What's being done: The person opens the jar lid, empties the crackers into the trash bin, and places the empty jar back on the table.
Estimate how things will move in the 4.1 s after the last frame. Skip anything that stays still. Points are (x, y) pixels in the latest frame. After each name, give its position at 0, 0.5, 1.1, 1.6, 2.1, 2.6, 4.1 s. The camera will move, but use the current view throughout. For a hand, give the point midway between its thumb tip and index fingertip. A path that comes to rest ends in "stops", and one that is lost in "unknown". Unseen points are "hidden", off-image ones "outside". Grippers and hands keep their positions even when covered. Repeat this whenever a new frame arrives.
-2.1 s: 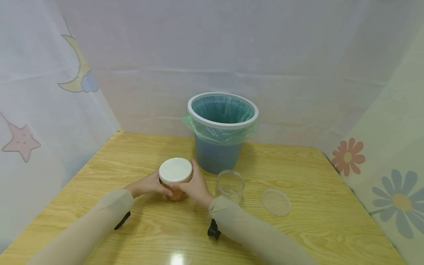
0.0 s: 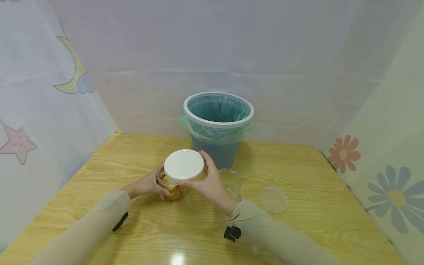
white jar lid: (184, 165) (193, 163) (203, 163) (211, 165) (216, 166) (221, 166) (246, 164)
right hand: (195, 167) (205, 164) (214, 165) (223, 168) (229, 169) (234, 169) (258, 167)

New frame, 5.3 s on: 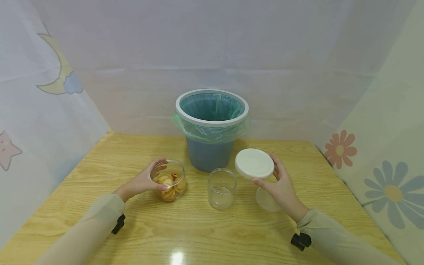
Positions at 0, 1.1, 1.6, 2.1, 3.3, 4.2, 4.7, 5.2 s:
white jar lid: (254, 163) (263, 163) (265, 163) (268, 165) (271, 174) stops
clear plastic jar: (170, 181) (170, 181) (170, 181) (170, 180) (170, 181) (166, 176) (164, 172) (160, 169)
bunch of golden crackers: (170, 186) (170, 186) (170, 186) (170, 186) (170, 186) (166, 181) (164, 178) (161, 175)
right hand: (267, 167) (276, 166) (277, 165) (279, 166) (282, 176) (273, 134) (257, 116) (250, 111)

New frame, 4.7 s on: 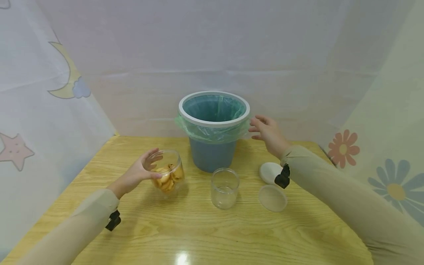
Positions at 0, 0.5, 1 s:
clear plastic jar: (168, 172) (164, 169) (165, 164)
left hand: (164, 161) (162, 158) (161, 152)
right hand: (258, 116) (252, 111) (248, 111)

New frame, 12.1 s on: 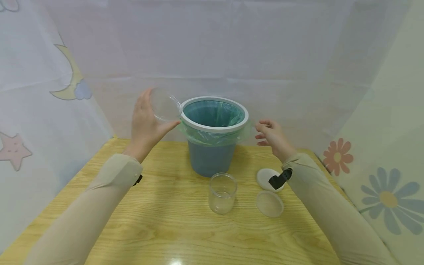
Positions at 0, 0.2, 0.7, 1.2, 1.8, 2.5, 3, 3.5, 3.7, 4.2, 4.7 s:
clear plastic jar: (164, 106) (159, 112) (154, 125) (153, 134) (153, 144) (159, 160) (160, 165) (162, 171) (163, 174) (168, 180) (171, 182)
left hand: (169, 105) (163, 108) (155, 116) (153, 125) (154, 136) (160, 152) (161, 158) (162, 164) (164, 166) (168, 171) (172, 173)
right hand: (263, 122) (265, 122) (266, 126) (269, 129) (270, 134) (273, 143) (274, 147) (274, 153) (274, 155) (272, 162) (270, 166)

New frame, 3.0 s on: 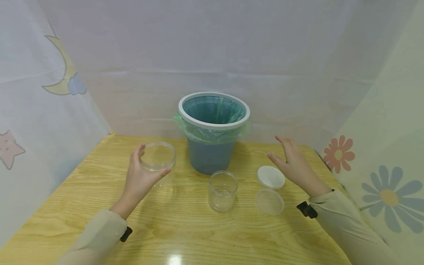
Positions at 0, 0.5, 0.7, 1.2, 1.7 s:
clear plastic jar: (159, 164) (161, 170) (162, 173) (167, 179) (170, 181)
left hand: (160, 156) (161, 163) (162, 164) (167, 170) (171, 172)
right hand: (276, 145) (277, 151) (276, 154) (274, 161) (272, 165)

